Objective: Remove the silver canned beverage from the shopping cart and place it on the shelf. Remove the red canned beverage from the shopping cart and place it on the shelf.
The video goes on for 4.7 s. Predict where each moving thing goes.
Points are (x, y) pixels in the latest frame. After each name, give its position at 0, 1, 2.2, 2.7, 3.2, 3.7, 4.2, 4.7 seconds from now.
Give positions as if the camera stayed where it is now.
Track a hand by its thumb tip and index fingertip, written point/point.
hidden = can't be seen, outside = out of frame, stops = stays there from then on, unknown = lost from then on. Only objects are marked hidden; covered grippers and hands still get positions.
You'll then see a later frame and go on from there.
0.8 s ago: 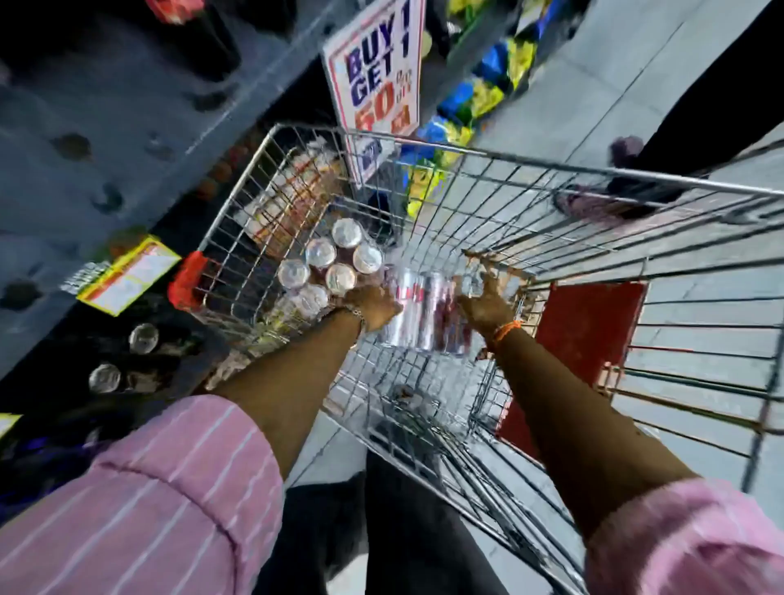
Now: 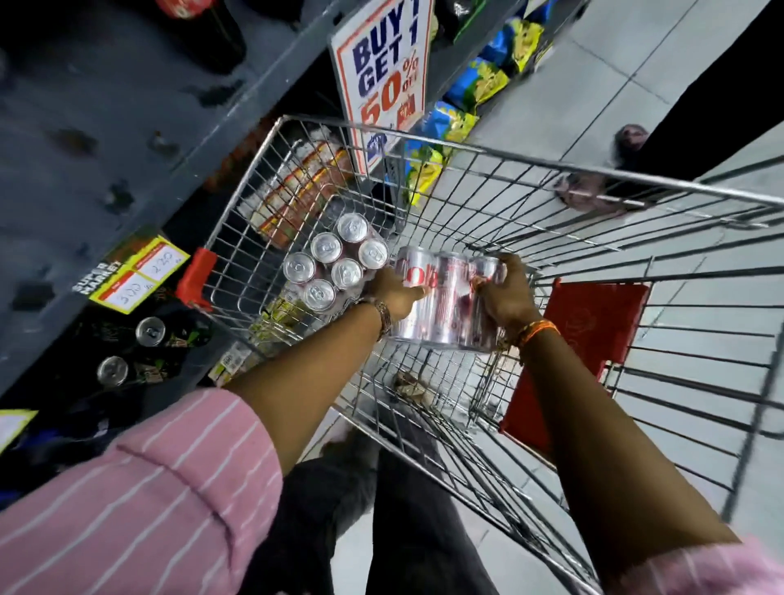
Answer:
six-pack of silver cans: (446, 299) outside outside stops
six-pack of red cans: (334, 264) (334, 264) (334, 264) (337, 260) (340, 269) (346, 263) (174, 253) outside
left hand: (428, 289)/(412, 282) outside outside (354, 286)/(293, 239) (341, 298)/(305, 257) (346, 317)/(305, 250) (140, 356)/(80, 241) outside
right hand: (475, 277)/(488, 258) outside (122, 87)/(145, 23) (371, 262)/(357, 212) (366, 273)/(339, 235) (384, 281)/(345, 222) (241, 294)/(138, 187) outside

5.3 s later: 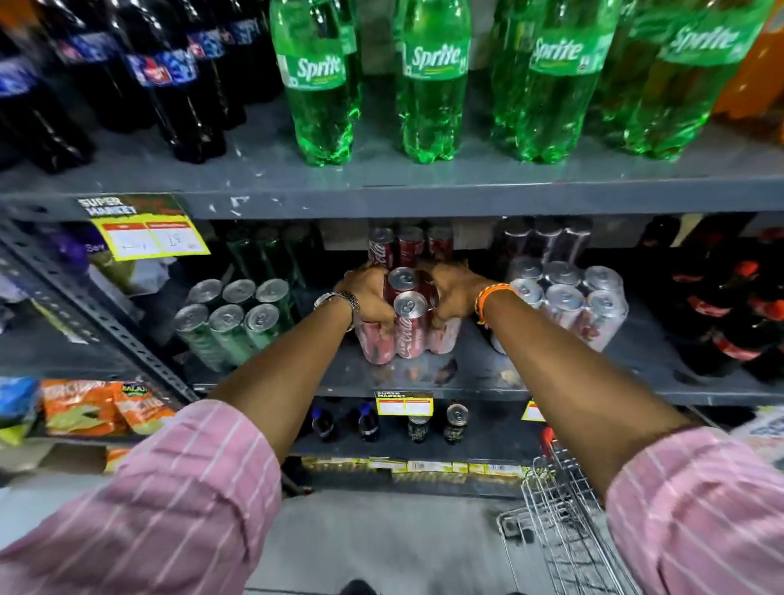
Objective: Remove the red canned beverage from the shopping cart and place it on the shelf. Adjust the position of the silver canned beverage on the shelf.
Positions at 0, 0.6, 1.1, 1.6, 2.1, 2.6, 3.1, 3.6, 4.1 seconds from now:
six-pack of silver cans: (564, 304) (564, 304) (564, 304) (564, 304) (564, 304) (559, 307) (580, 321) stops
six-pack of red cans: (408, 312) (404, 311) (403, 327) stops
left hand: (396, 330)/(398, 289) (373, 313)/(371, 323) (363, 334)/(360, 350) (365, 322)/(363, 342) (422, 314)/(414, 288) (530, 292)/(511, 291) (554, 316)/(531, 301) (554, 315)/(533, 302) (552, 322)/(527, 297)
right hand: (435, 329)/(413, 280) (446, 300)/(448, 315) (442, 311)/(459, 314) (447, 313)/(460, 315) (589, 322)/(577, 313) (615, 308)/(619, 299) (644, 316)/(636, 296) (648, 313)/(639, 296) (659, 312)/(662, 296)

